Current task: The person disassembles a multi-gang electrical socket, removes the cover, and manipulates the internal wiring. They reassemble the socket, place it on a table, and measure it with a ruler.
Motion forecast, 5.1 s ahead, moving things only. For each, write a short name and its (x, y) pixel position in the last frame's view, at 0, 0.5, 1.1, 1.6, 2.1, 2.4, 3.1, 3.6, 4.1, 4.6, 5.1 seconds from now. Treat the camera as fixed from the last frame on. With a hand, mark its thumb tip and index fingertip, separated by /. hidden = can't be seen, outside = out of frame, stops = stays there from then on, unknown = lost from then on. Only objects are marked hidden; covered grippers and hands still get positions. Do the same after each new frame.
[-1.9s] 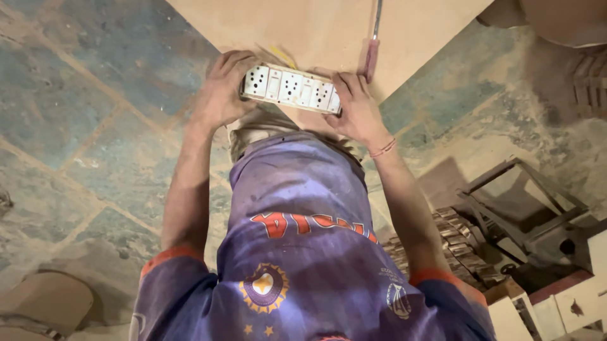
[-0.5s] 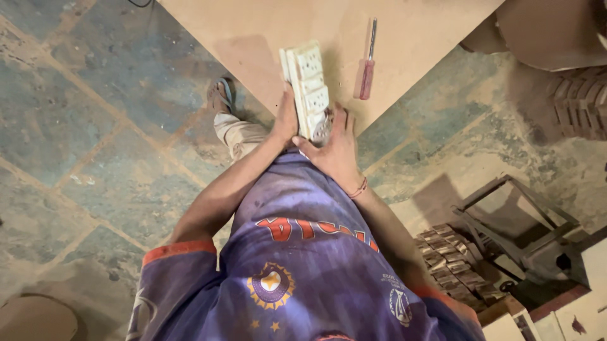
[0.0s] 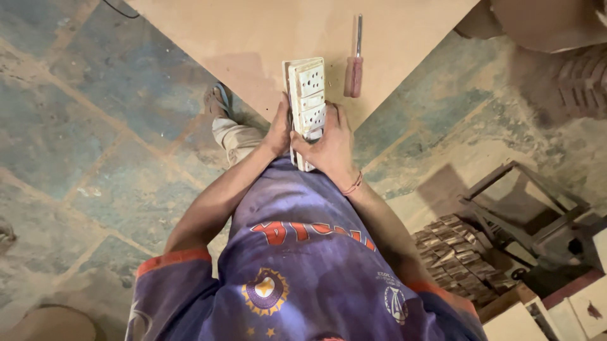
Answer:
white socket and switch panel with wires: (310, 112) (316, 117) (338, 117) (348, 118) (350, 118) (350, 118) (340, 110) (331, 110) (332, 119) (342, 113) (323, 71)
white plastic back cover: (288, 109) (295, 111) (311, 112) (314, 113) (315, 113) (314, 112) (308, 104) (299, 98) (244, 68) (255, 59) (243, 39)
left hand: (283, 92)/(317, 91) (283, 91)/(316, 92) (308, 94)/(326, 103) (310, 94)/(325, 107) (299, 89)/(326, 94) (297, 89)/(326, 91) (314, 93)/(302, 80) (304, 92)/(281, 68) (242, 60)/(247, 63) (226, 35)/(261, 42) (225, 35)/(199, 13)
right hand: (295, 135)/(317, 103) (305, 134)/(318, 106) (346, 131)/(336, 97) (353, 118)/(347, 102) (360, 123)/(351, 111) (361, 124)/(348, 111) (347, 114)/(335, 96) (335, 113)/(323, 103) (338, 126)/(319, 111) (347, 116)/(336, 100) (327, 93)/(333, 66)

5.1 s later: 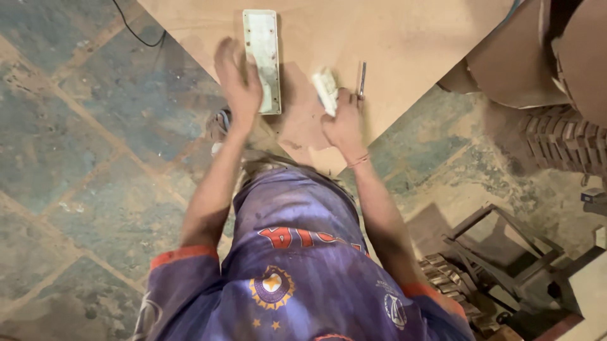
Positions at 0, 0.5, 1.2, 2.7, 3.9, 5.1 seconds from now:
white socket and switch panel with wires: (327, 95) (320, 116) (322, 112) (321, 114) (313, 106) (333, 95)
white plastic back cover: (263, 63) (260, 60) (260, 60) (260, 60) (241, 49) (240, 42)
left hand: (252, 56)/(234, 37) (288, 111)/(280, 88) (302, 125)/(298, 110) (295, 128)/(293, 123) (232, 76)/(230, 59) (302, 115)/(304, 98)
right hand: (330, 113)/(337, 91) (304, 129)/(321, 93) (343, 156)/(365, 131) (331, 170)/(337, 165) (319, 136)/(339, 103) (338, 136)/(330, 107)

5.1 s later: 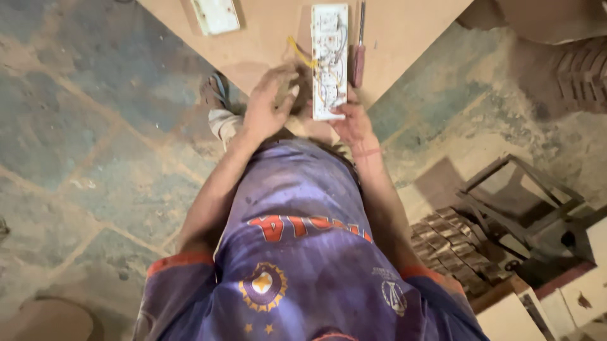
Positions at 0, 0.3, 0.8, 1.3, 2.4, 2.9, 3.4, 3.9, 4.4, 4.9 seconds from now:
white socket and switch panel with wires: (329, 62) (298, 74) (293, 84) (288, 86) (235, 78) (228, 87) (243, 159) (250, 222) (256, 266) (267, 256)
red-handled screwdriver: (360, 47) (360, 47) (360, 47) (360, 47) (360, 47) (360, 47) (362, 42) (403, 86) (374, 206) (350, 122)
left hand: (294, 91)/(293, 71) (300, 81)/(299, 58) (288, 98)/(293, 64) (279, 97)/(287, 64) (236, 71)/(221, 49) (231, 80)/(212, 60) (244, 157)/(220, 143) (245, 224)/(226, 213) (250, 271)/(234, 256) (265, 260)/(250, 246)
right hand: (337, 110)/(327, 76) (325, 131)/(321, 91) (328, 139)/(350, 95) (342, 146)/(334, 110) (385, 93)/(389, 83) (385, 35)/(386, 32) (355, 65)/(372, 40) (419, 108)/(410, 89) (378, 225)/(374, 207) (346, 139)/(348, 124)

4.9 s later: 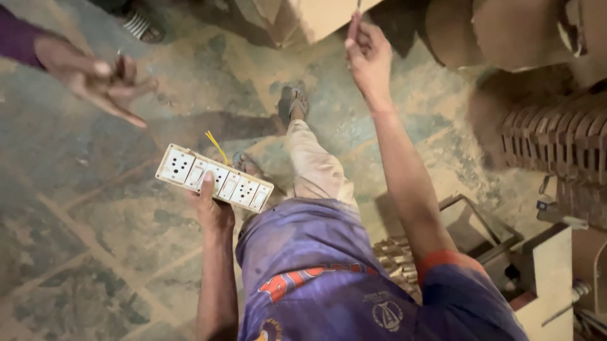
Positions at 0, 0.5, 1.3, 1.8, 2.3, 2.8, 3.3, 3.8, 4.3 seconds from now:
white socket and switch panel with wires: (214, 178) (268, 107) (289, 197) (316, 173) (307, 189) (270, 209) (274, 174) (296, 47) (279, 20)
red-handled screwdriver: (355, 21) outside outside stops
left hand: (211, 176)/(197, 159) (272, 104)/(255, 100) (282, 211)/(279, 188) (302, 187)/(301, 170) (305, 191)/(303, 176) (258, 211)/(256, 190) (251, 151)/(251, 129) (282, 22)/outside outside
right hand: (347, 36)/(353, 19) outside (286, 103)/(285, 97) (269, 79)/(267, 76) (274, 87)/(267, 79) (277, 136)/(270, 131) (316, 33)/(310, 27) outside outside

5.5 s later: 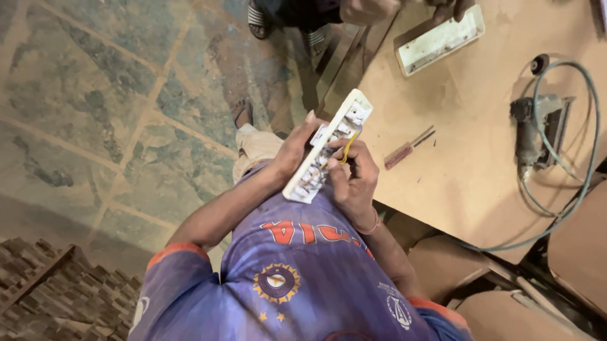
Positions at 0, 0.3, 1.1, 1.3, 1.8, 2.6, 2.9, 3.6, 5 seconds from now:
white socket and switch panel with wires: (328, 147) (322, 141) (297, 113) (294, 110) (282, 98) (266, 91) (269, 93) (285, 103) (351, 151)
left hand: (314, 118)/(333, 136) (316, 137)/(330, 131) (276, 111)/(299, 92) (271, 109)/(293, 85) (260, 102)/(278, 76) (245, 98)/(262, 69) (248, 101)/(263, 71) (274, 117)/(278, 78) (342, 180)/(342, 144)
right hand: (334, 161)/(337, 155) (350, 172)/(353, 169) (342, 199)/(344, 192) (343, 197)/(344, 187) (353, 172)/(357, 168) (346, 168)/(344, 163) (346, 165)/(345, 164) (334, 166)/(340, 153) (365, 152)/(352, 132)

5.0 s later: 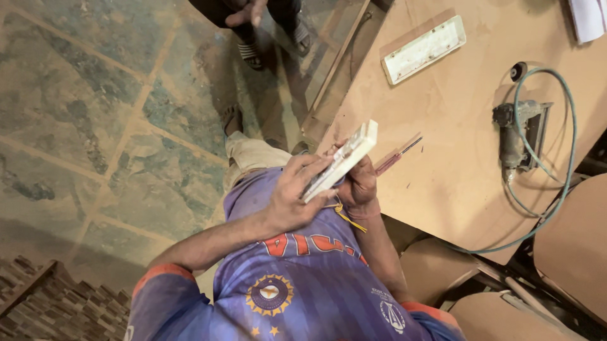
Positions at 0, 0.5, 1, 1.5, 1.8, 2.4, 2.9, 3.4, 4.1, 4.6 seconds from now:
white socket and switch panel with wires: (340, 162) (338, 161) (320, 165) (318, 166) (315, 165) (321, 154) (324, 152) (322, 152) (327, 159) (319, 155)
left hand: (332, 191)/(330, 156) (328, 180)/(326, 154) (310, 169)/(311, 141) (314, 162)/(321, 133) (308, 151)/(315, 131) (301, 165)/(305, 149) (300, 168)/(304, 152) (295, 179)/(301, 161) (288, 192)/(298, 168) (288, 187)/(295, 163)
right hand: (353, 162)/(340, 143) (354, 167)/(342, 148) (341, 163)/(326, 140) (355, 147)/(326, 128) (347, 144)/(322, 128) (337, 156)/(327, 136) (327, 181)/(329, 141) (327, 189)/(331, 142) (326, 189)/(333, 152) (332, 195)/(343, 158)

